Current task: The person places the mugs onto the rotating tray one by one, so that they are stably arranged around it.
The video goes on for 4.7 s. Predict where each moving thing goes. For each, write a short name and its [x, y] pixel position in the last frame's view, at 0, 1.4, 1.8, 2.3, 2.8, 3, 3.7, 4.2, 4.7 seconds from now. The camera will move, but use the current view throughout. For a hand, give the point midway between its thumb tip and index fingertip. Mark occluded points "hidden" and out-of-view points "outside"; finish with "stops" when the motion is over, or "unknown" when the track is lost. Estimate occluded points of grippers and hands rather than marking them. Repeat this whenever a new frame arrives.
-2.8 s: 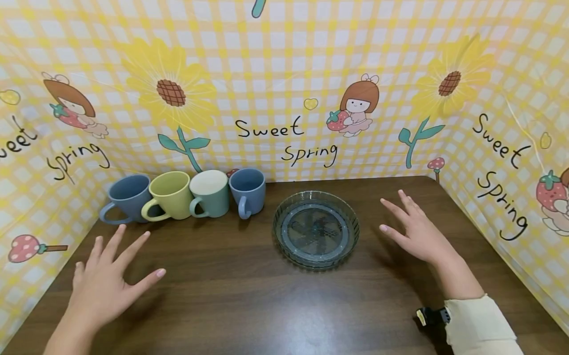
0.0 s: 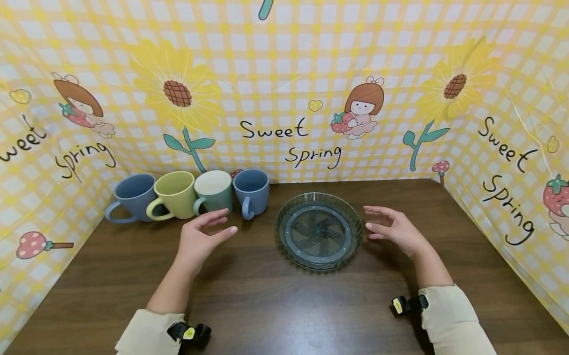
left hand: [223, 218] [241, 207] [238, 207] [237, 207] [236, 206] [237, 206] [236, 209] [233, 205] [231, 206]

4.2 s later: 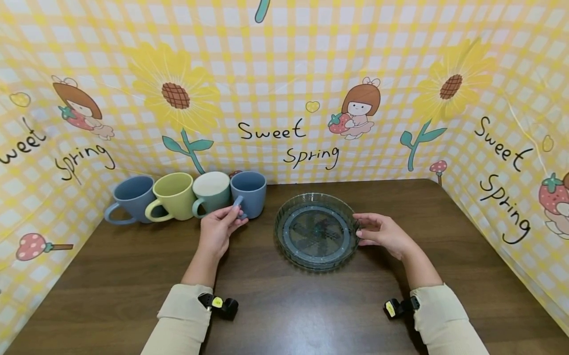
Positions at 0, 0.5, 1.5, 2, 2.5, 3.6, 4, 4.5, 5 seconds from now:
small blue mug: [248, 194] [248, 192] [261, 189] [272, 188] [283, 187] [310, 190] [317, 193] stops
left hand: [231, 206] [229, 206] [239, 203] [246, 202] [256, 199] [280, 198] [288, 199] [292, 197] [286, 195]

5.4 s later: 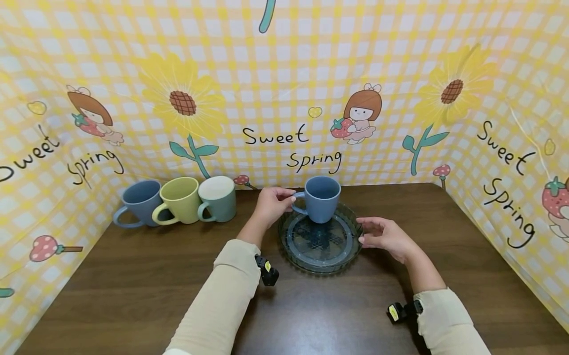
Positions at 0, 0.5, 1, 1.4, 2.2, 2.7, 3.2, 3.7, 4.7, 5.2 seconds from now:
left hand: [287, 196] [288, 194] [282, 196] [277, 201] [269, 207] [261, 210] [251, 214] [241, 217] [217, 223] [205, 227]

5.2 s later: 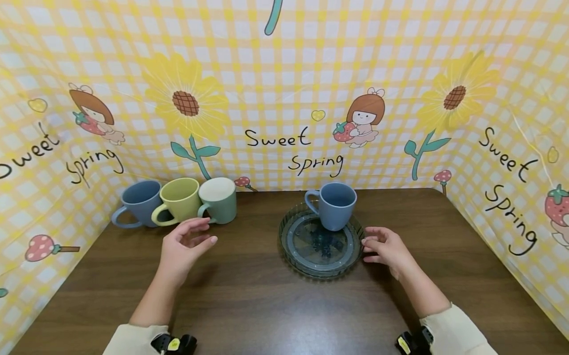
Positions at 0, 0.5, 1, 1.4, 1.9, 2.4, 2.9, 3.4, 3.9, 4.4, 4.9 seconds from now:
left hand: [206, 229] [195, 229] [191, 222] [189, 220] [193, 216] [197, 215] [197, 215] [198, 213] [202, 214] stops
right hand: [353, 235] [352, 229] [352, 223] [350, 225] [351, 227] stops

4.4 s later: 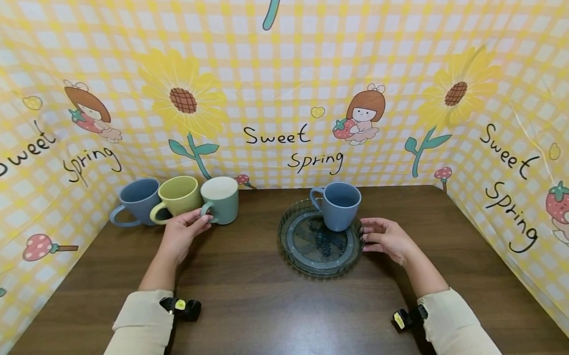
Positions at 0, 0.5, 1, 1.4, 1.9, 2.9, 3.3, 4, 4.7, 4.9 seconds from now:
teal mug with white interior: [220, 200] [221, 199] [223, 199] [227, 200] [233, 200] [247, 199] [251, 198] [261, 197] [272, 197] [277, 197]
left hand: [203, 212] [203, 212] [204, 213] [206, 214] [210, 213] [222, 212] [226, 211] [234, 209] [244, 207] [248, 207]

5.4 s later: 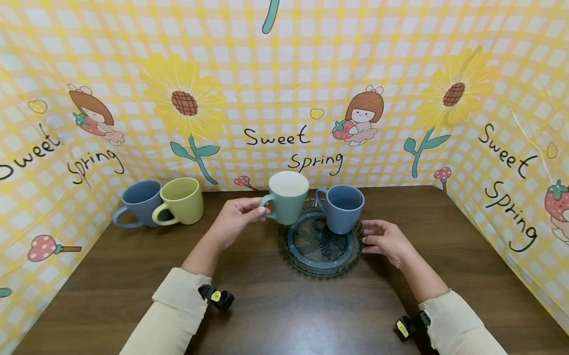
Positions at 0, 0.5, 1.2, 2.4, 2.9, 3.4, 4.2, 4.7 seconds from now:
teal mug with white interior: [288, 197] [299, 202] [305, 205] [308, 203] stops
left hand: [258, 206] [269, 206] [277, 210] [274, 211] [267, 216] [260, 218] [243, 222] [225, 227]

